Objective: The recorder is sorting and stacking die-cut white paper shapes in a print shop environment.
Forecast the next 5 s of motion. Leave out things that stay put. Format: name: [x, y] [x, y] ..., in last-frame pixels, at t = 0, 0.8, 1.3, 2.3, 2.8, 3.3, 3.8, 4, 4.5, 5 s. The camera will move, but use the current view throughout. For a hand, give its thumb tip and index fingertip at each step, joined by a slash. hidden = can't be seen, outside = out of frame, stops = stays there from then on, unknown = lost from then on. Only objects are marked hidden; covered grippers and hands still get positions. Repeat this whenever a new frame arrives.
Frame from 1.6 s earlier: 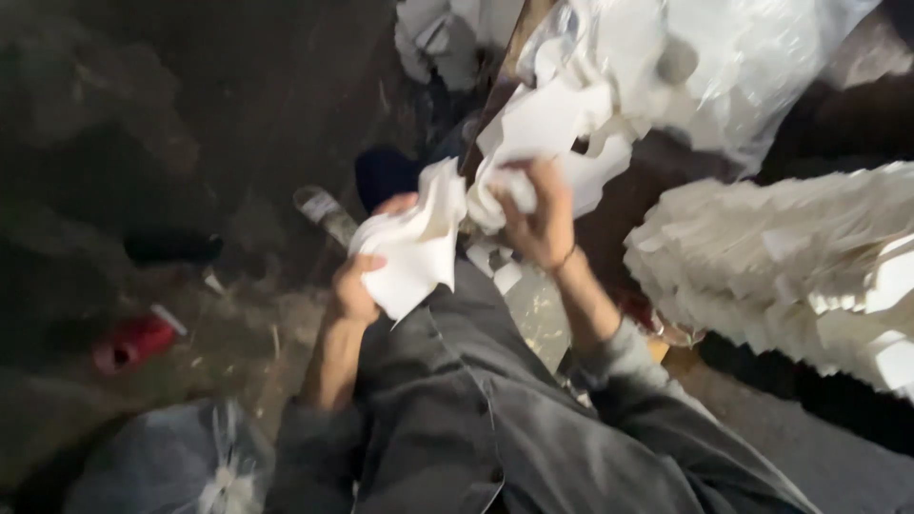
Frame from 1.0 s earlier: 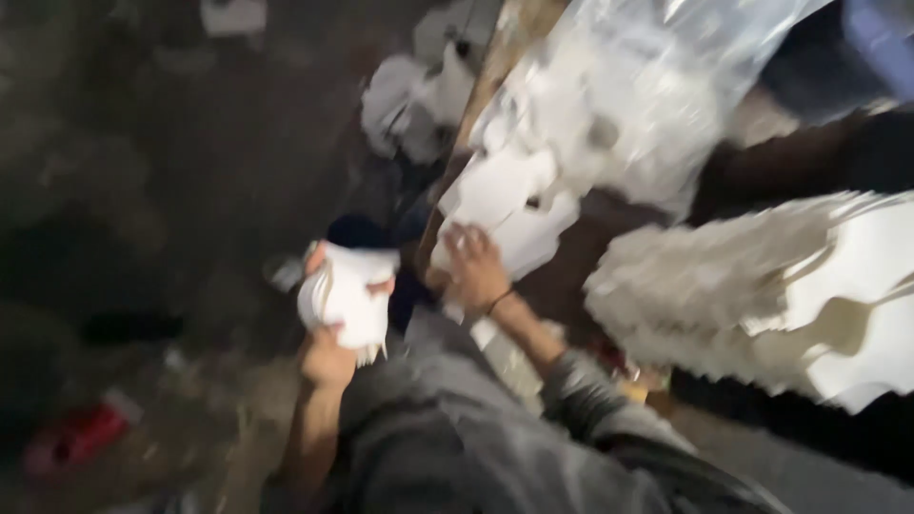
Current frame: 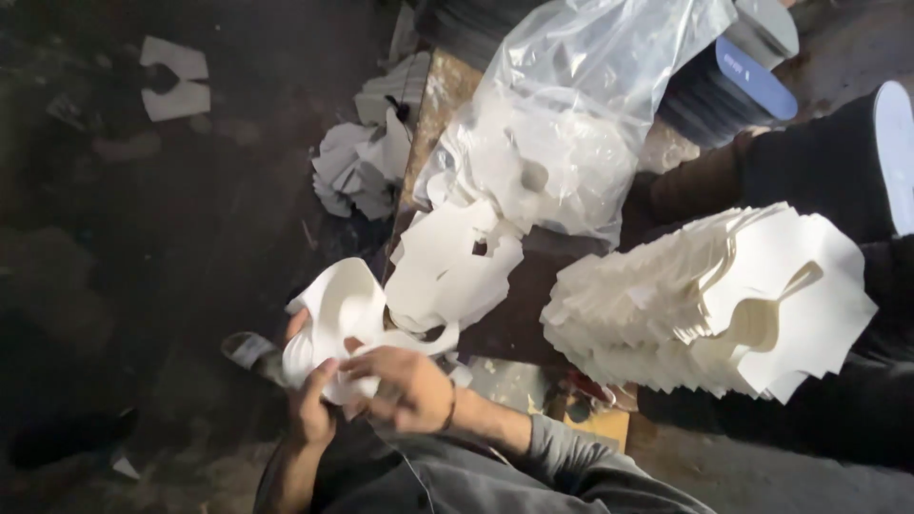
bundle of white die-cut shapes: [328, 328] [342, 339] [340, 340] [335, 341] [317, 352] [298, 349] [314, 353] [302, 348] [312, 352] [333, 347]
white die-cut sheet: hidden hidden [472, 266] [455, 263] [344, 326] hidden hidden hidden hidden hidden
white die-cut sheet: hidden hidden hidden hidden [466, 268] [481, 265] [344, 340] hidden hidden hidden
left hand: [326, 368]/[311, 307] [346, 377]/[323, 328] unknown
right hand: [376, 393]/[363, 369] [420, 343]/[408, 326] [435, 326]/[430, 296] [466, 268]/[467, 257] [406, 333]/[401, 316] [501, 281]/[490, 272] [411, 318]/[411, 289] [428, 323]/[422, 297] [448, 303]/[451, 296] [475, 297]/[475, 294]

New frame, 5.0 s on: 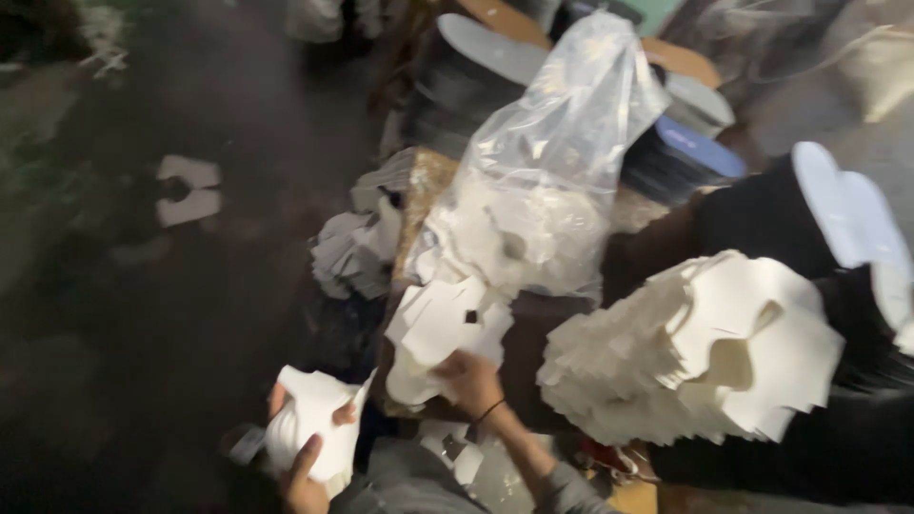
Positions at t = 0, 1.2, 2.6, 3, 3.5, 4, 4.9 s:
bundle of white die-cut shapes: [314, 425] [303, 428] [296, 426] [301, 429] [336, 390] [296, 428] [306, 421]
white die-cut sheet: hidden hidden [439, 334] [433, 331] [368, 358] [308, 417] hidden
left hand: [317, 438]/[285, 385] [267, 436]/[275, 376] [290, 442]/[259, 393] [297, 441]/[262, 391] [338, 433]/[295, 376] [293, 475]/[276, 431] [296, 471]/[276, 382]
right hand: [454, 360]/[453, 357] [470, 344]/[463, 321] [404, 378]/[407, 357] [471, 341]/[468, 329] [376, 442]/[358, 421] [389, 400]/[389, 361] [379, 382]/[378, 375]

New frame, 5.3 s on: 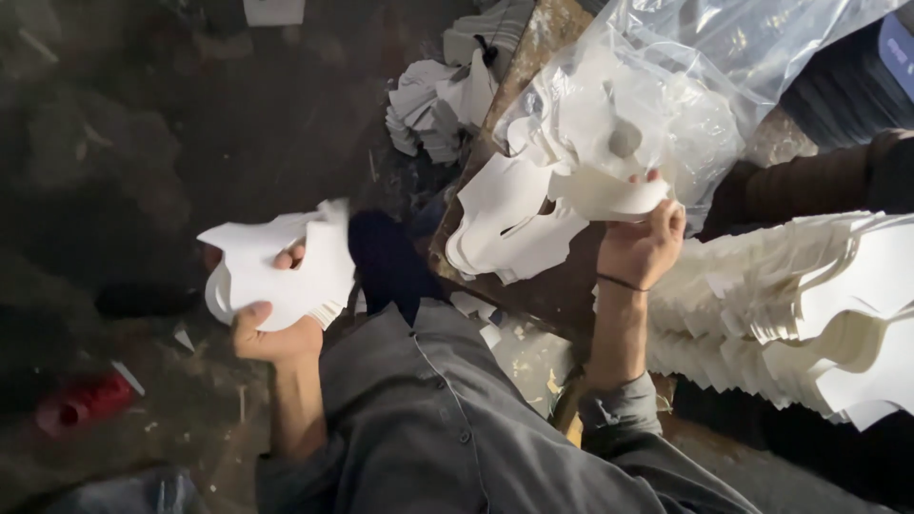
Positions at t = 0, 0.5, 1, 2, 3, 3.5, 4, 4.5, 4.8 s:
bundle of white die-cut shapes: [278, 271] [303, 257] [270, 258] [359, 242] [371, 245] [381, 246] [382, 245] [393, 249] [380, 238]
white die-cut sheet: [564, 200] [565, 244] [389, 273] hidden hidden hidden hidden hidden hidden
white die-cut sheet: hidden hidden [526, 222] [503, 215] hidden hidden hidden hidden hidden
white die-cut sheet: hidden hidden hidden hidden [522, 226] [522, 226] [522, 226] [529, 227] [402, 228]
left hand: [264, 310]/[256, 243] [281, 290]/[270, 219] [258, 288]/[209, 226] [364, 258]/[332, 192] [355, 258]/[342, 201] [361, 260]/[345, 193] [367, 262]/[346, 192] [381, 269]/[370, 206] [364, 248]/[379, 221]
right hand: [664, 202]/[658, 188] [645, 215]/[599, 208] [419, 286]/[410, 293] [541, 240]/[544, 234] [432, 259]/[446, 224] [467, 280]/[475, 249] [477, 283]/[487, 255] [513, 271]/[515, 234] [460, 262]/[465, 246]

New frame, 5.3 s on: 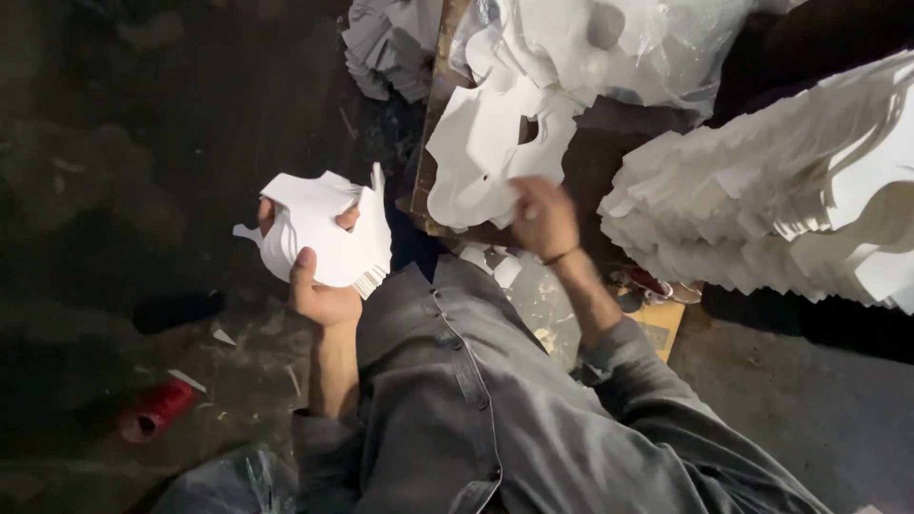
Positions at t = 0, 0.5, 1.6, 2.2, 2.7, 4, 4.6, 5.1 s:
bundle of white die-cut shapes: [326, 233] [346, 204] [324, 241] [340, 240] [347, 241] [327, 247] [346, 243] [315, 238]
white die-cut sheet: [493, 157] [354, 198] hidden hidden hidden hidden hidden hidden
white die-cut sheet: hidden hidden hidden hidden hidden [483, 167] [581, 116] [321, 223]
left hand: [308, 255]/[273, 195] [337, 239]/[350, 204] [308, 257]/[287, 189] [330, 257]/[305, 193] [337, 258]/[314, 201] [309, 259]/[282, 203] [345, 262]/[328, 227] [287, 247]/[271, 194]
right hand: [524, 200]/[516, 181] [400, 275]/[386, 255] [487, 184]/[484, 181] [460, 225]/[457, 196] [518, 167]/[516, 161] [462, 240]/[457, 209] [525, 200]/[518, 179] [422, 229]/[421, 189]

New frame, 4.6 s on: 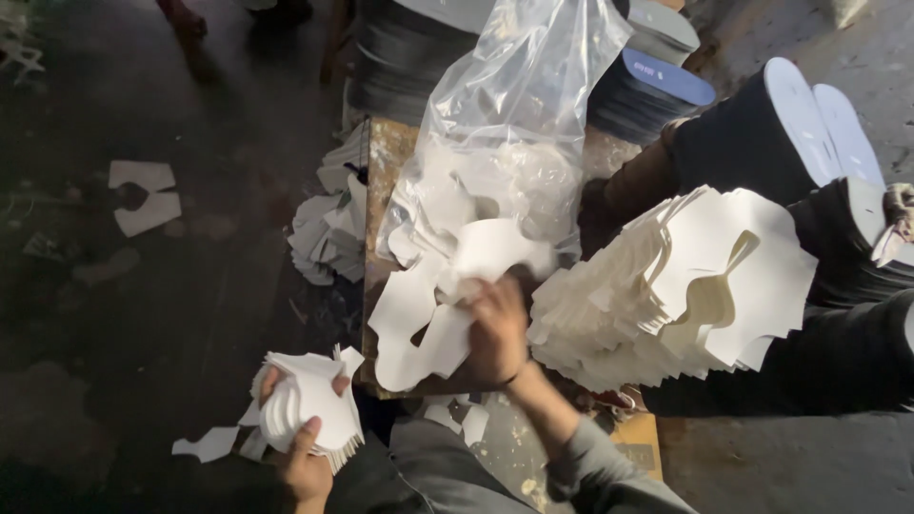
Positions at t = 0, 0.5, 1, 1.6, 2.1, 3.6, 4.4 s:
bundle of white die-cut shapes: [310, 405] [284, 402] [302, 383] [290, 388] [308, 384] [297, 395] [271, 400]
white die-cut sheet: [488, 264] [288, 387] hidden hidden hidden hidden hidden
white die-cut sheet: hidden [419, 314] [425, 306] [406, 314] [340, 355] hidden hidden
white die-cut sheet: hidden hidden hidden hidden hidden [392, 308] [415, 304]
left hand: [311, 424]/[291, 394] [260, 411]/[241, 369] [280, 404]/[273, 372] [284, 406]/[250, 362] [324, 413]/[295, 367] [305, 418]/[280, 370] [259, 423]/[236, 364]
right hand: [463, 329]/[454, 314] [381, 379]/[376, 343] [416, 356]/[405, 333] [417, 348]/[412, 341] [368, 409]/[351, 382] [349, 418]/[325, 388] [429, 312]/[427, 318]

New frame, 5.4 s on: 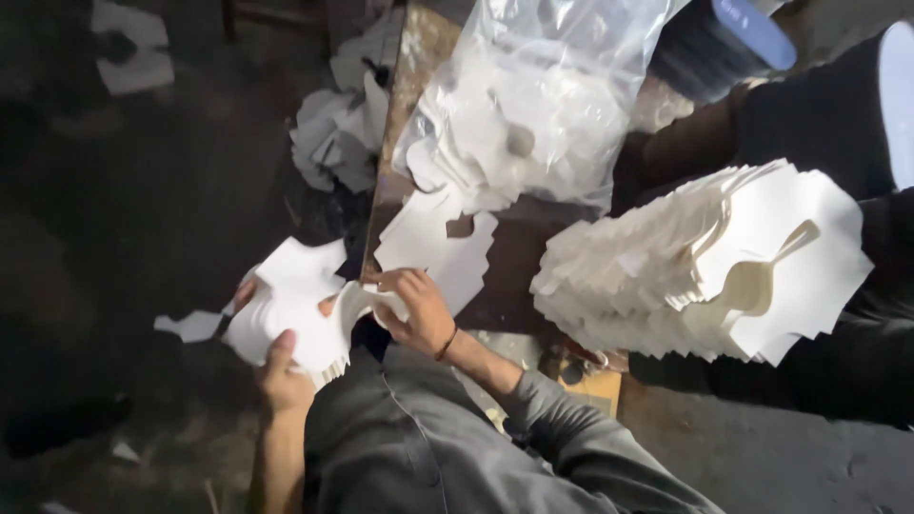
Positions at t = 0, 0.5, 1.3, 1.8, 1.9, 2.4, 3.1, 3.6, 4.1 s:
bundle of white die-cut shapes: [293, 311] [299, 321] [302, 310] [297, 327] [303, 326] [307, 321] [306, 323] [326, 315] [278, 311]
white die-cut sheet: [433, 250] [462, 246] [318, 297] hidden hidden hidden hidden hidden hidden
white die-cut sheet: hidden hidden [427, 252] [433, 265] [439, 260] [329, 303] hidden hidden hidden
white die-cut sheet: hidden hidden hidden hidden hidden [435, 253] [429, 268] [389, 281] [294, 299]
left hand: [297, 342]/[265, 286] [288, 341]/[269, 304] [301, 339]/[272, 284] [287, 338]/[249, 286] [297, 338]/[259, 285] [310, 340]/[268, 288] [300, 339]/[262, 287] [339, 346]/[293, 285] [271, 329]/[257, 287]
right hand: [377, 310]/[374, 293] [487, 266]/[476, 248] [377, 326]/[361, 307] [472, 262]/[468, 254] [488, 257]/[483, 244] [378, 323]/[377, 303] [425, 322]/[412, 299] [387, 328]/[380, 295] [401, 317]/[398, 283]

